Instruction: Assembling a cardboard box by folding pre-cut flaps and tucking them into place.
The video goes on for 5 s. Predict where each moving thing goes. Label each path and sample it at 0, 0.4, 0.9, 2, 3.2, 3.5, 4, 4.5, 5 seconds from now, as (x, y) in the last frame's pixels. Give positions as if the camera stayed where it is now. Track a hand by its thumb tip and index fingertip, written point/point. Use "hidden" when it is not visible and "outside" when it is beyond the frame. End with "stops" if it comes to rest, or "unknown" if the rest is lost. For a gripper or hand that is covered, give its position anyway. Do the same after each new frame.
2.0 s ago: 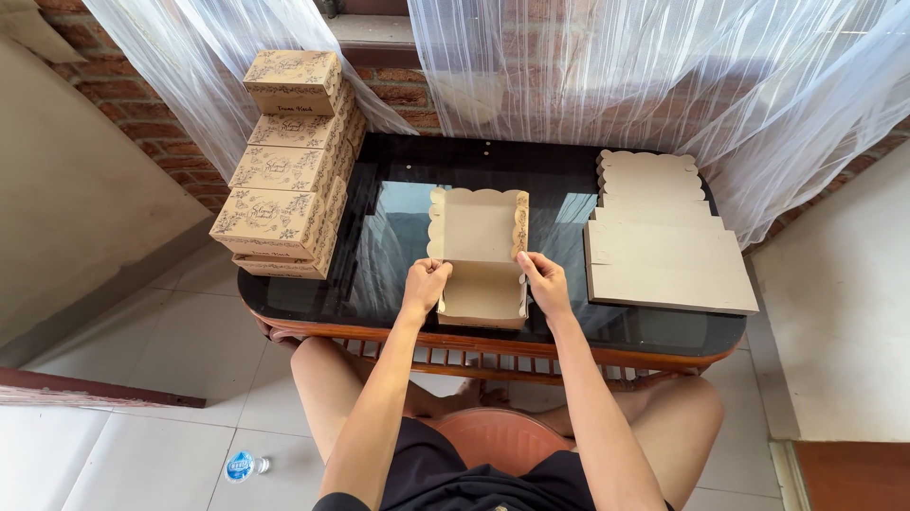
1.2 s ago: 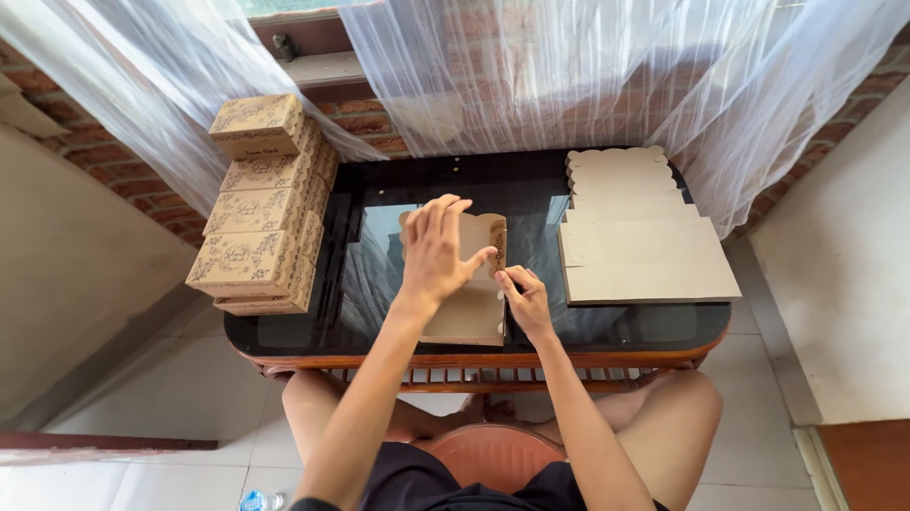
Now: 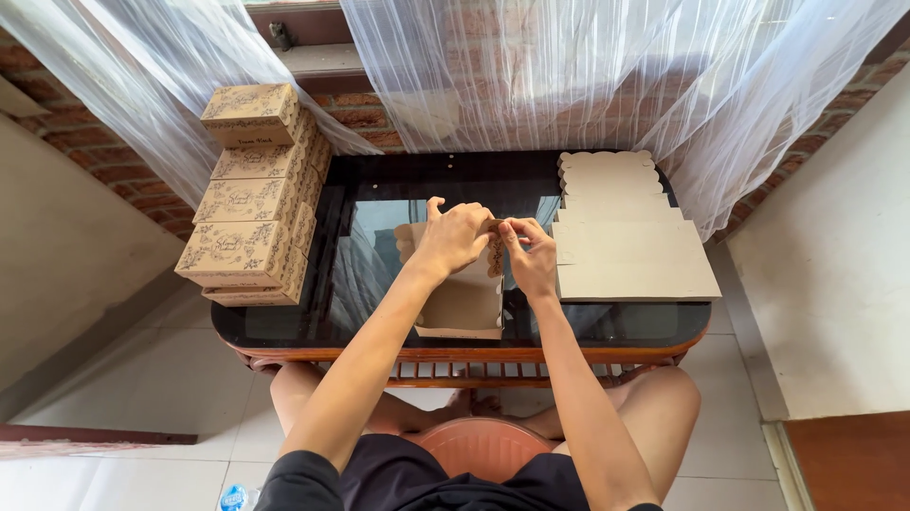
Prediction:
open brown cardboard box with scalloped lid: (458, 280) (456, 280) (454, 282) (453, 282) (450, 275) (446, 277) (435, 280) stops
left hand: (489, 237)/(486, 231) (489, 234)/(481, 234) (487, 233)/(481, 233) (483, 237)/(480, 236) (410, 229)/(415, 222) (413, 226)/(416, 225) (412, 232)/(415, 229) (403, 231)/(408, 226) (404, 228)/(411, 226)
right hand: (501, 223)/(498, 223) (497, 251)/(497, 253) (495, 275)/(496, 275) (492, 263)/(495, 262) (489, 274)/(494, 276) (486, 271)/(492, 254) (412, 231)/(415, 226) (410, 232)/(411, 233) (418, 243)/(420, 232)

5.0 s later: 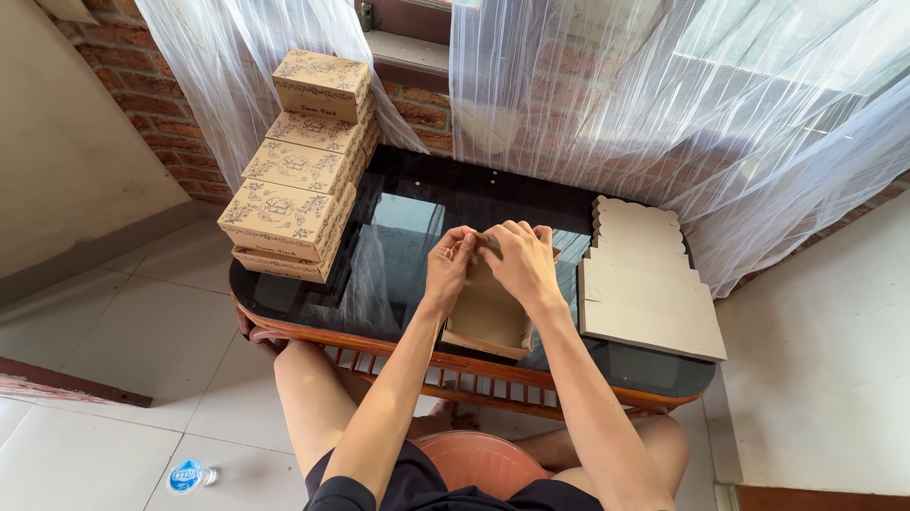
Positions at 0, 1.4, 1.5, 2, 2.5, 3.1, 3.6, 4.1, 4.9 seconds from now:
open brown cardboard box with scalloped lid: (491, 291) (498, 290) (497, 291) (499, 290) (504, 290) (515, 288) (516, 293) (513, 299) (506, 300)
left hand: (472, 234)/(477, 233) (473, 264)/(470, 262) (474, 263)/(471, 260) (471, 270)/(470, 260) (471, 276)/(474, 262) (491, 240)/(498, 221) (481, 240)/(500, 236) (492, 255)/(492, 248) (546, 280)/(551, 276)
right hand: (482, 251)/(485, 241) (486, 244)/(486, 251) (487, 244)/(487, 251) (487, 243)/(486, 250) (534, 267)/(562, 228) (572, 261)/(569, 241) (576, 263)/(568, 248) (566, 276)/(562, 267) (552, 284)/(552, 281)

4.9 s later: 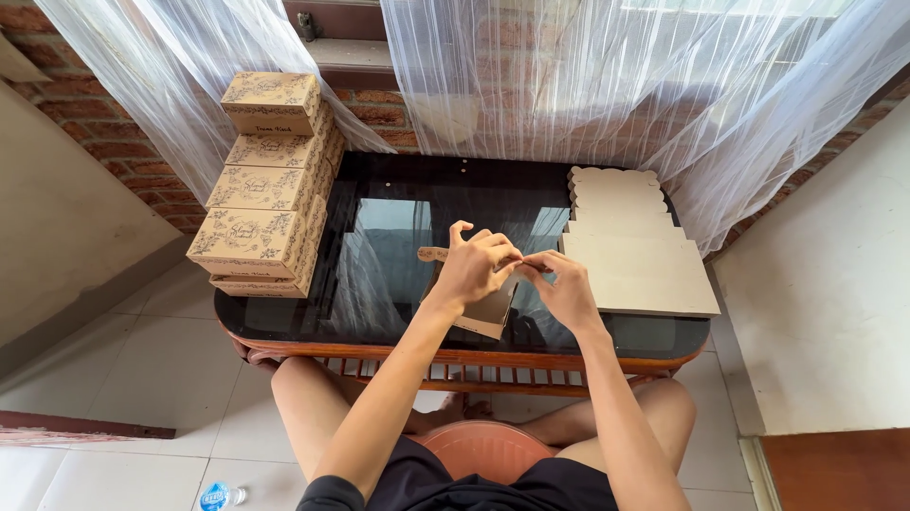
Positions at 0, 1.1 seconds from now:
left hand: (514, 265)/(518, 260) (440, 251)/(444, 249)
right hand: (518, 268)/(518, 265) (536, 264)/(533, 268)

